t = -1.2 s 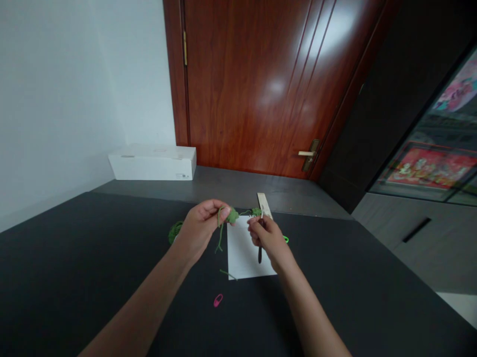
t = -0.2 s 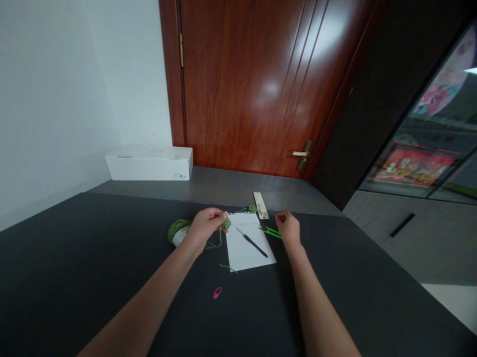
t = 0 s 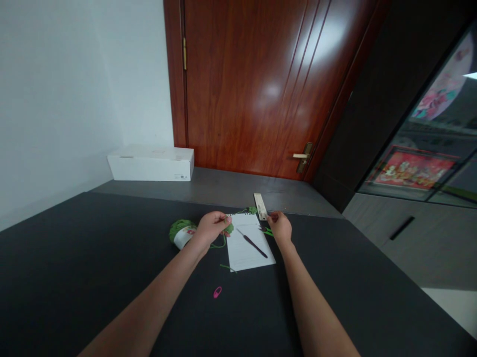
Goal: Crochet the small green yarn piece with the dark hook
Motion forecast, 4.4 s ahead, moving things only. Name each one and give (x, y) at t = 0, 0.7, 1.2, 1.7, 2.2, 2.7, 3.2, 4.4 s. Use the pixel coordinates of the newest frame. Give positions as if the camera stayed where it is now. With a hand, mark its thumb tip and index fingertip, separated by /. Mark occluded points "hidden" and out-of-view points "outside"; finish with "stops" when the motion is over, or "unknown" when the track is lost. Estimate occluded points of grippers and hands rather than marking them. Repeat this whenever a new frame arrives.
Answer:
small green crocheted piece: (229, 228) (232, 237) stops
cream needle card in clear sleeve: (261, 206) (266, 199) (214, 207) (214, 207) (214, 209) (216, 209) stops
left hand: (232, 217)/(233, 217) (238, 227)/(237, 224) (221, 202)/(224, 201) (216, 200)/(216, 203) (199, 194)/(198, 196) (198, 195)/(199, 197) (195, 193)/(196, 195) (194, 196)/(197, 197)
right hand: (270, 217)/(273, 216) (275, 204)/(275, 208) (236, 221)/(237, 222) (235, 219)/(235, 227) (241, 213)/(242, 225) (240, 218)/(245, 215) (245, 216)/(245, 216) (239, 220)/(238, 217)

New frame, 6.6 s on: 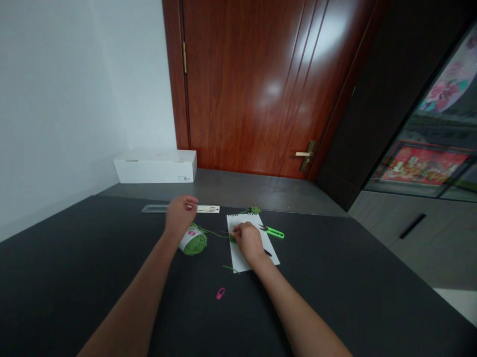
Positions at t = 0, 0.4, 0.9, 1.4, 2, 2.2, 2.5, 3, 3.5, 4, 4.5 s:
small green crocheted piece: (233, 238) (232, 238) (235, 226) (236, 218) (233, 215) (231, 214) (231, 210) (227, 205) stops
silver yarn needle: hidden hidden (232, 215) (246, 203) (247, 200) (249, 199) (236, 204) (235, 205) (229, 210) stops
left hand: (198, 193)/(200, 190) (230, 219)/(230, 217) (237, 221)/(234, 220) (239, 219)/(236, 211) (237, 219)/(234, 211) (236, 217)/(231, 210) (233, 214)/(228, 207) (225, 209)/(222, 204) stops
right hand: (236, 233)/(234, 233) (237, 233)/(235, 234) (238, 220)/(236, 225) (247, 209)/(243, 219) (248, 209)/(243, 216) (249, 209)/(250, 217) (239, 212)/(243, 219) (238, 214)/(241, 221) (236, 221)/(235, 222) (236, 225)/(231, 224) (235, 225)/(231, 225)

